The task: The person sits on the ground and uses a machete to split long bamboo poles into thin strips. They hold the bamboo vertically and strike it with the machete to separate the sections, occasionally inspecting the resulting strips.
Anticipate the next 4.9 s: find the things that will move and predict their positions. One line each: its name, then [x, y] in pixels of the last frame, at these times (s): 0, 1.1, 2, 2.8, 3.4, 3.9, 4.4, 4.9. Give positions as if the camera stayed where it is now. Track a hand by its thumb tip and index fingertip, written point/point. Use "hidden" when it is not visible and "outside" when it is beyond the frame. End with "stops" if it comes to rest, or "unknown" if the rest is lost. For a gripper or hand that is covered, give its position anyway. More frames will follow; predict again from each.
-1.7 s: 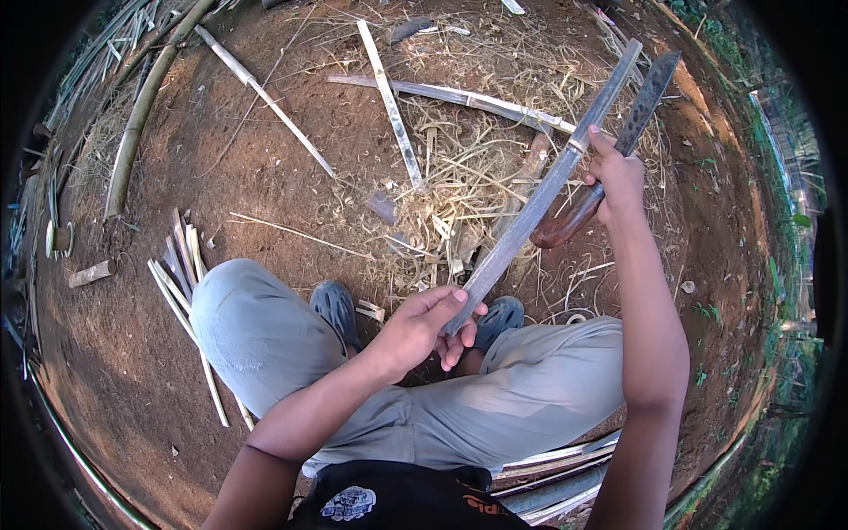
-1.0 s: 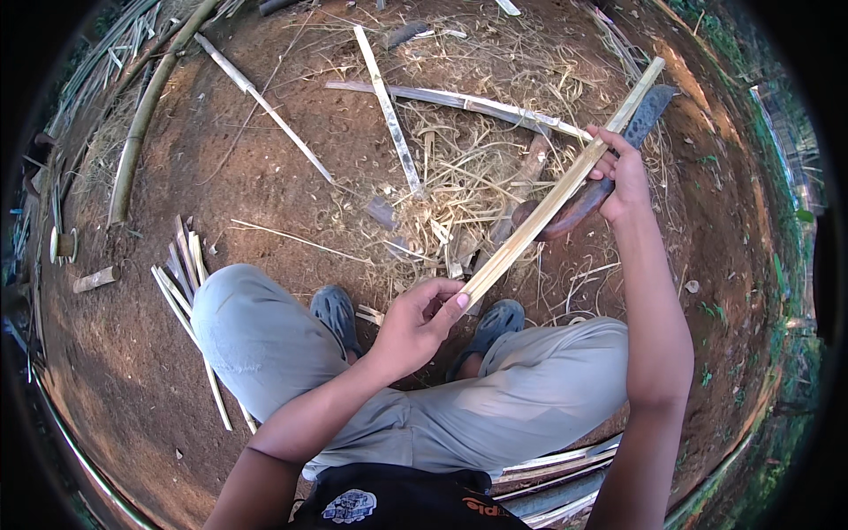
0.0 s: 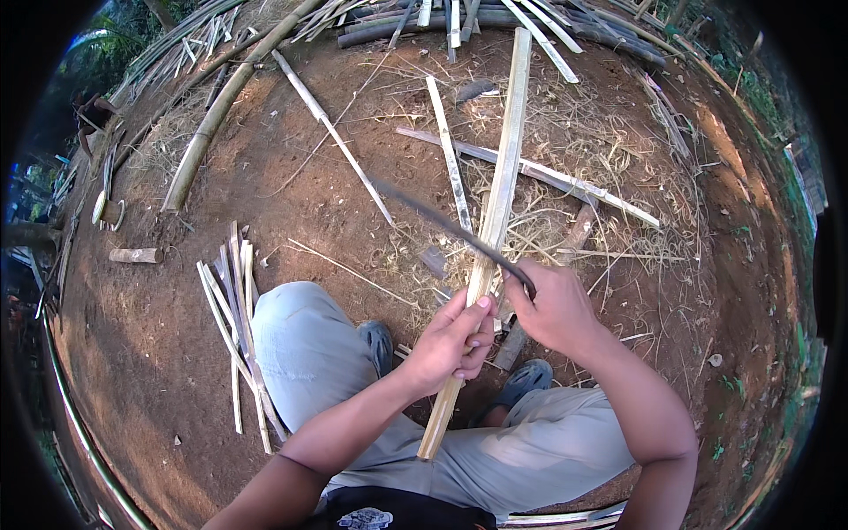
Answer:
machete with curved wooden handle: [477, 244] [599, 215] [440, 283] [463, 256] [468, 244] [461, 241] [451, 255] [466, 245]
flat split bamboo strip: [492, 241] [450, 286] [336, 322] [424, 199] [409, 169] [446, 168] [446, 163] [432, 134]
left hand: [481, 300]/[492, 323] [455, 313]/[470, 328] [152, 450]/[233, 405] [282, 11]/[347, 94] [230, 44]/[338, 92] [273, 59]/[371, 92] [312, 49]/[377, 99] [354, 83]/[403, 127]
right hand: [504, 283]/[518, 285] [568, 199]/[561, 227] [436, 259]/[425, 277] [453, 310]/[445, 311] [449, 303]/[448, 305] [440, 301]/[439, 303] [444, 296]/[444, 305] [452, 305]/[456, 306]

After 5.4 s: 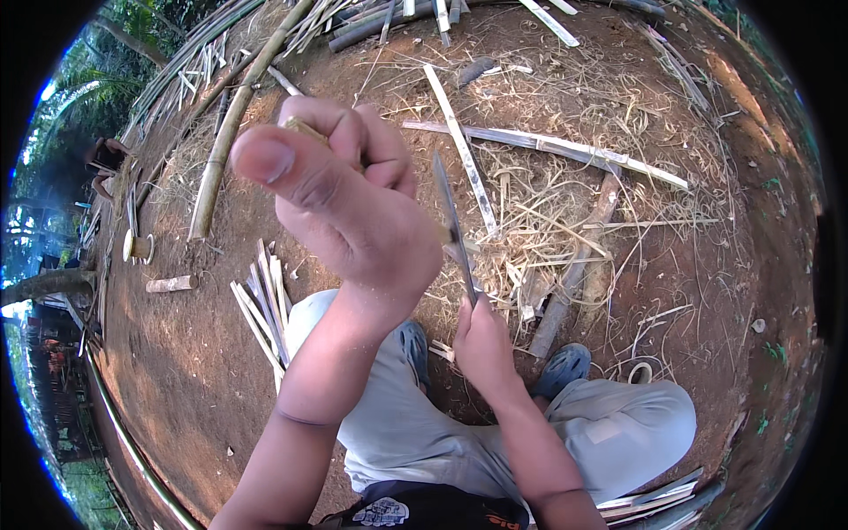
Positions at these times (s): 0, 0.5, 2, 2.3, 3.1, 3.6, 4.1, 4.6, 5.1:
machete with curved wooden handle: [462, 262] [451, 261] [449, 298] [429, 300] [438, 286] [448, 289] [444, 288] [469, 299] [439, 283]
flat split bamboo strip: [360, 162] [393, 208] [348, 245] [333, 235] [325, 226] [339, 227] [331, 226] [335, 219] [326, 223]
left hand: [201, 181]/[339, 156] [195, 179]/[317, 156] [120, 256]/[239, 208] [121, 232]/[215, 200] [120, 210]/[203, 194] [124, 215]/[218, 206] [124, 205]/[202, 197] [120, 196]/[201, 187] [118, 205]/[196, 188]
right hand: [464, 310]/[470, 309] [459, 313]/[467, 313] [452, 330]/[460, 329] [446, 325]/[450, 328] [442, 317]/[445, 318] [450, 318]/[452, 326] [441, 316]/[446, 321] [463, 320]/[464, 332] [448, 312]/[452, 321]

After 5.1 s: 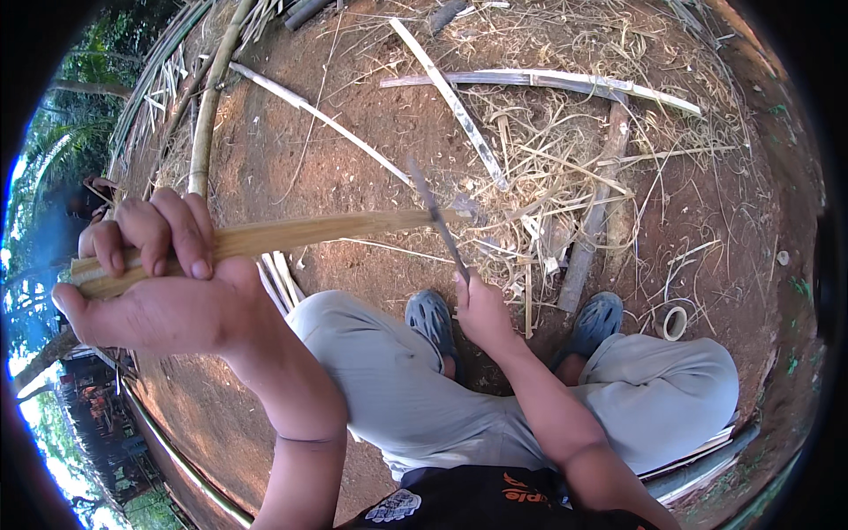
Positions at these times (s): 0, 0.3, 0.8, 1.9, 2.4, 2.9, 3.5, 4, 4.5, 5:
machete with curved wooden handle: [452, 249] [459, 254] [485, 254] [458, 247] [471, 259] [409, 269] [440, 251] [415, 263] [487, 250] [477, 250]
flat split bamboo strip: [285, 233] [284, 243] [273, 231] [281, 226] [267, 225] [250, 234] [265, 222] [269, 227] [276, 231] [303, 219]
left hand: [59, 301]/[121, 249] [63, 301]/[123, 256] [63, 271]/[120, 243] [74, 265]/[121, 237] [70, 256]/[117, 245] [63, 255]/[126, 266] [87, 218]/[123, 273] [90, 216]/[125, 280] [85, 213]/[120, 282] [89, 216]/[120, 273]
right hand: [466, 280]/[473, 288] [469, 283]/[476, 287] [484, 280]/[489, 285] [468, 278]/[474, 287] [476, 291]/[475, 281] [446, 310]/[446, 290] [456, 292]/[467, 297] [460, 294]/[473, 297] [492, 278]/[503, 284] [483, 276]/[492, 286]

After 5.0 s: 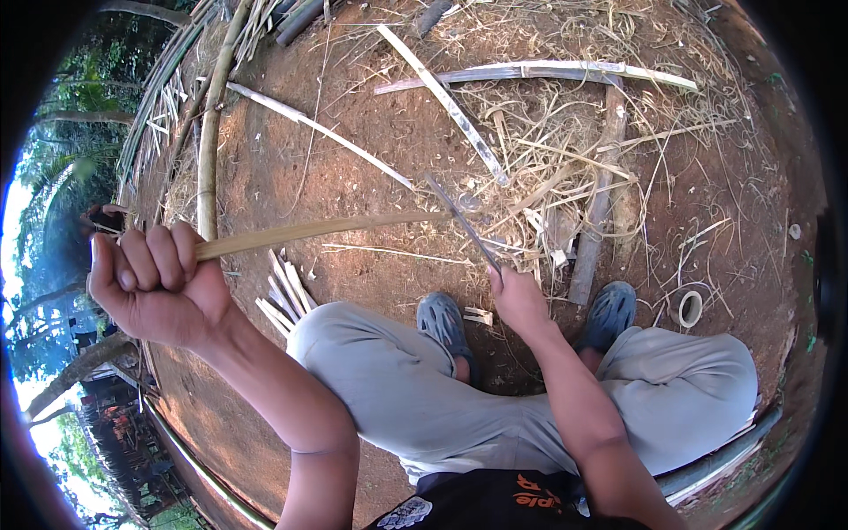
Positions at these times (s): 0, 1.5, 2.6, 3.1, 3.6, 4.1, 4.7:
machete with curved wooden handle: [481, 246] [494, 258] [505, 235] [503, 237] [504, 248] stops
flat split bamboo strip: [292, 232] [244, 245] [261, 169] [251, 179] [256, 193] [246, 212] [258, 178]
left hand: [93, 246]/[125, 296] [83, 245]/[127, 297] [142, 6]/[142, 97] [80, 103]/[101, 172] [106, 63]/[122, 159] [91, 60]/[98, 179] [118, 32]/[111, 137]
right hand: [489, 272]/[499, 282] [498, 299]/[501, 283] [507, 274]/[510, 279] [504, 268]/[511, 280] [509, 275]/[516, 285] [503, 279]/[509, 288] [510, 281]/[517, 289]

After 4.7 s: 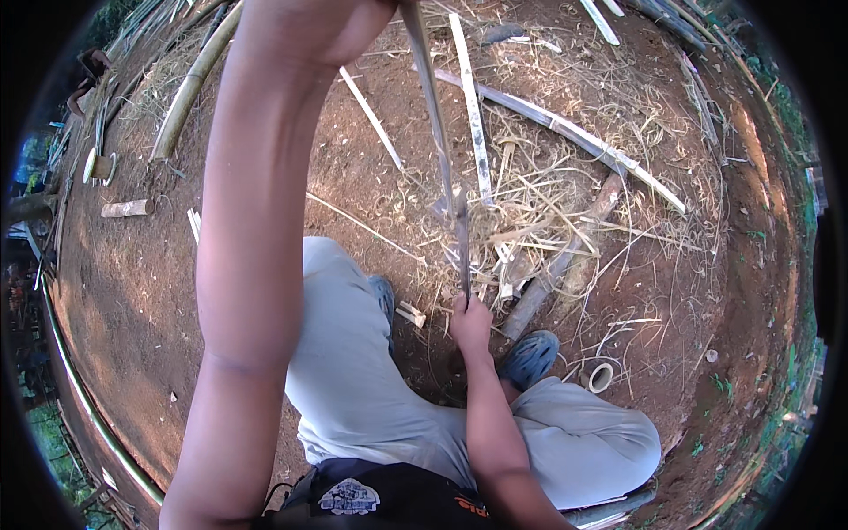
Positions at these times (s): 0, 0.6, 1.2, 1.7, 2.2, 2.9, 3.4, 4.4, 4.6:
machete with curved wooden handle: [465, 265] [467, 276] [477, 254] [474, 276] [485, 255] [493, 224] [500, 216] [587, 67] [529, 142]
flat split bamboo strip: [427, 79] [417, 88] [380, 93] [406, 59] [390, 74] [309, 303] [317, 358] [435, 264] [432, 252]
right hand: [460, 294]/[461, 304] [465, 297]/[465, 308] [467, 287]/[464, 297] [471, 292]/[470, 306] [476, 284]/[474, 301] [467, 216]/[464, 228] [469, 213]/[475, 216] [618, 126]/[618, 128] [576, 196]/[571, 178]

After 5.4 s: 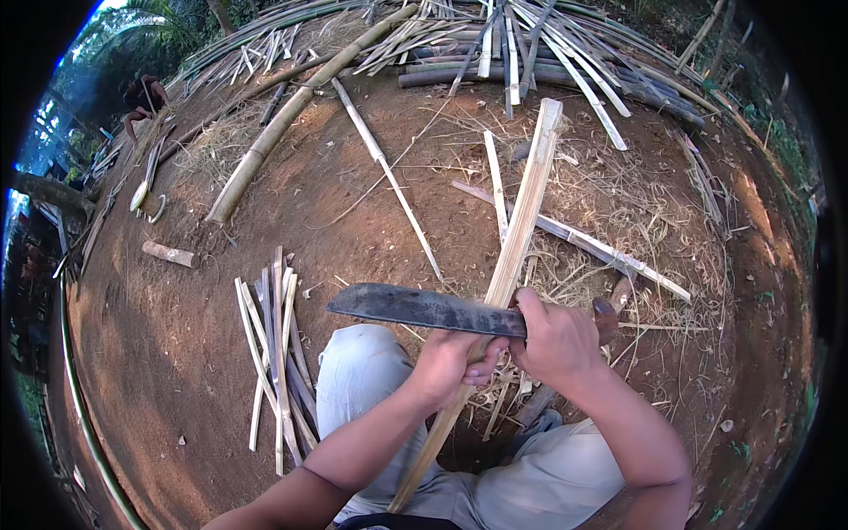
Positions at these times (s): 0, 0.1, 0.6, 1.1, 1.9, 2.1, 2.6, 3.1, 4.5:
machete with curved wooden handle: [477, 318] [471, 324] [509, 258] [573, 143] [581, 172] [622, 195] [521, 264] [472, 310] [491, 280]
flat split bamboo strip: [490, 318] [492, 310] [506, 321] [525, 334] [538, 357] [513, 333] [501, 310] [489, 294] [487, 316]
left hand: [488, 319]/[499, 328] [484, 326]/[499, 330] [501, 341]/[514, 356] [519, 346]/[526, 369] [529, 371]/[535, 397] [504, 349]/[515, 368] [491, 336]/[495, 364] [476, 322]/[485, 357] [484, 326]/[493, 348]
right hand: [515, 330]/[525, 310] [517, 327]/[525, 316] [558, 254]/[565, 266] [601, 198]/[598, 211] [602, 208]/[604, 212] [612, 219]/[617, 226] [565, 248]/[575, 257] [513, 288]/[530, 292] [539, 264]/[547, 275]

